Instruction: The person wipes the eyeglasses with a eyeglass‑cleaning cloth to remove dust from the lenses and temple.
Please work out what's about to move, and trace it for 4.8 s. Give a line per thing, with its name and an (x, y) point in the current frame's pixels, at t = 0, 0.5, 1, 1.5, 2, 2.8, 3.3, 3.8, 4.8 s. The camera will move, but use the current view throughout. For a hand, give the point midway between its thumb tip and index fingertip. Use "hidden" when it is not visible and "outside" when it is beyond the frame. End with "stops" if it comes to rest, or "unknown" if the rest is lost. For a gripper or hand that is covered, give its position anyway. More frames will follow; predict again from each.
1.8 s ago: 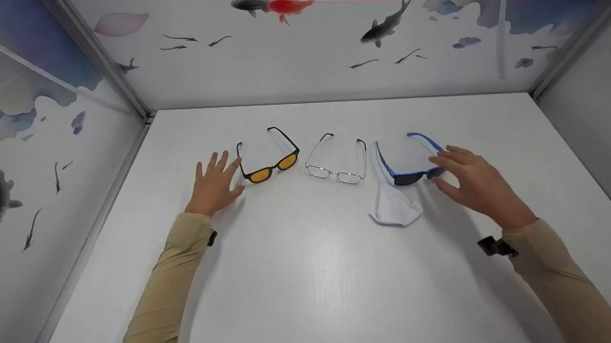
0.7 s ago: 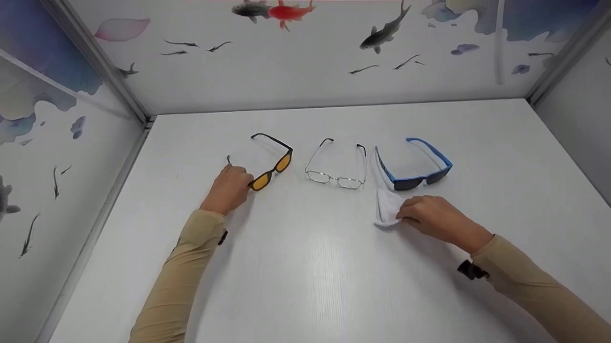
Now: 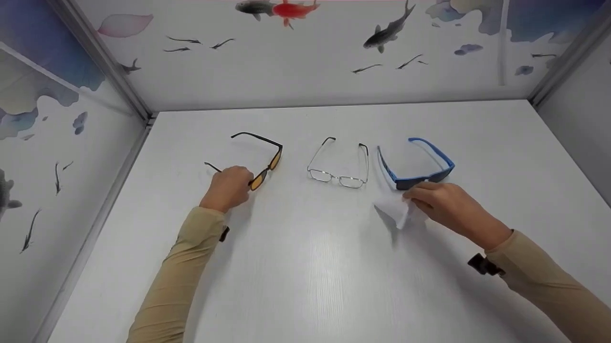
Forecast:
black-framed glasses with orange lenses: (266, 168) (287, 158) (329, 164) (364, 163) (364, 156) (375, 166) (383, 173) (377, 173) (377, 174)
white cleaning cloth: (394, 210) (390, 203) (369, 199) (365, 195) (364, 184) (367, 191) (364, 197) (370, 195) (375, 184)
left hand: (254, 189) (274, 185) (316, 194) (349, 196) (354, 191) (361, 199) (364, 205) stops
right hand: (412, 204) (410, 193) (385, 188) (369, 175) (364, 180) (370, 188) (369, 196) (372, 194) (376, 188)

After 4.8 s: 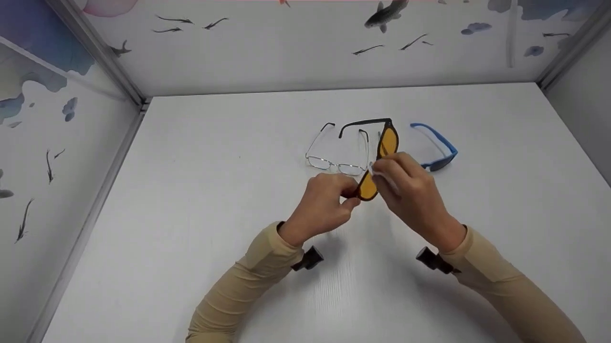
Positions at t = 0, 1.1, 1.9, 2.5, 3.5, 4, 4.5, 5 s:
black-framed glasses with orange lenses: (377, 162) (379, 168) (390, 173) (389, 179) (378, 177) (377, 177) (378, 180) (365, 158)
white cleaning cloth: (374, 172) (417, 155) (408, 165) (413, 165) (411, 176) (397, 187) (385, 180) (390, 181)
left hand: (363, 197) (359, 203) (368, 207) (365, 211) (359, 210) (356, 207) (353, 208) (344, 191)
right hand: (375, 177) (412, 144) (402, 162) (406, 160) (403, 173) (395, 182) (391, 180) (397, 181)

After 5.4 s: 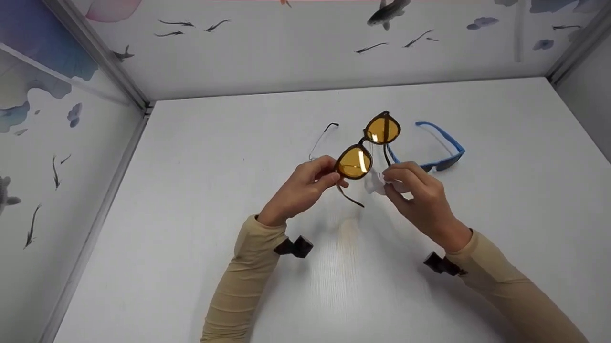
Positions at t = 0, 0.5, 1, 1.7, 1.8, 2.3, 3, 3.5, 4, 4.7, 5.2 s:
black-framed glasses with orange lenses: (367, 144) (372, 149) (377, 156) (375, 156) (373, 154) (371, 151) (371, 150) (374, 154) stops
white cleaning cloth: (384, 183) (377, 181) (364, 180) (363, 178) (363, 177) (356, 170) (349, 175) (349, 177) (348, 176) (354, 190) (352, 183)
left hand: (348, 177) (354, 180) (355, 181) (357, 185) stops
right hand: (388, 183) (381, 178) (375, 177) (371, 172) (370, 172) (359, 164) (355, 168) (356, 173) (357, 169) (356, 174) (355, 178)

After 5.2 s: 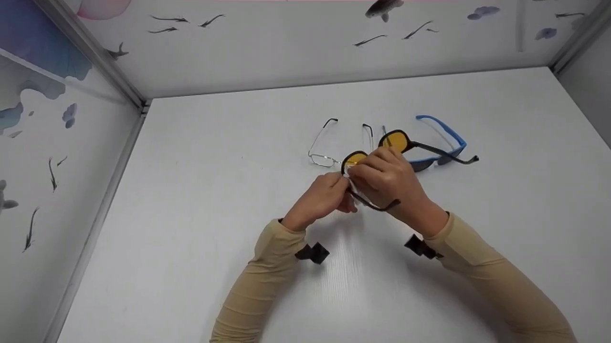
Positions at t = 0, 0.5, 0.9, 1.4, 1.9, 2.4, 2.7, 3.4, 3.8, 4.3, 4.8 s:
white cleaning cloth: (352, 179) (349, 175) (368, 176) (385, 160) (386, 161) (386, 162) (383, 154) (384, 149) (373, 159) stops
right hand: (355, 174) (356, 170) (374, 171) (395, 152) (394, 140) (393, 154) (390, 141) (392, 138) (384, 145) stops

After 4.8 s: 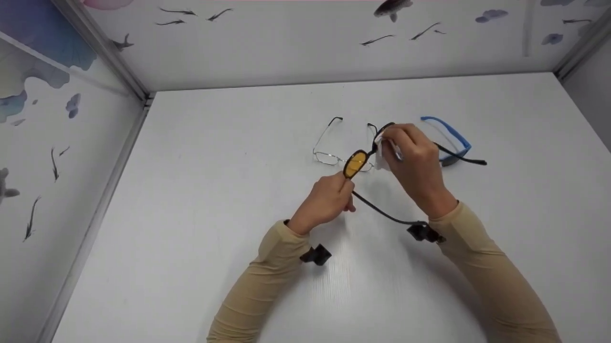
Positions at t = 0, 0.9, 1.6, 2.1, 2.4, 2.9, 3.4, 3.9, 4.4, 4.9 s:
white cleaning cloth: (381, 154) (385, 160) (387, 157) (374, 166) (358, 168) (358, 168) (376, 167) (389, 146) (400, 143) (415, 148)
left hand: (355, 189) (356, 189) (356, 189) (354, 191) (355, 191) (355, 188) (351, 189) (348, 187) (349, 186) (344, 182)
right hand: (389, 141) (397, 139) (397, 146) (373, 152) (356, 159) (360, 157) (381, 140) (408, 127) (427, 127) (442, 115)

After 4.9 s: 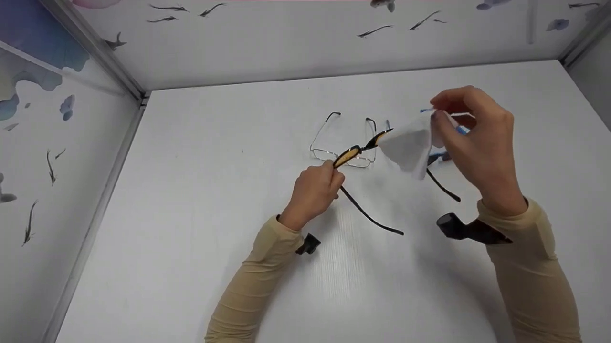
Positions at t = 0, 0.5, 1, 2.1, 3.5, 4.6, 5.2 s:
black-framed glasses with orange lenses: (364, 149) (357, 146) (362, 145) (329, 126) (321, 119) (365, 139) (372, 141)
white cleaning cloth: (412, 144) (425, 137) (407, 163) (415, 194) (416, 194) (408, 175) (411, 184)
left hand: (341, 180) (333, 178) (335, 176) (308, 159) (302, 150) (335, 168) (338, 168)
right hand: (440, 109) (446, 110) (413, 137) (414, 176) (410, 176) (423, 154) (429, 166)

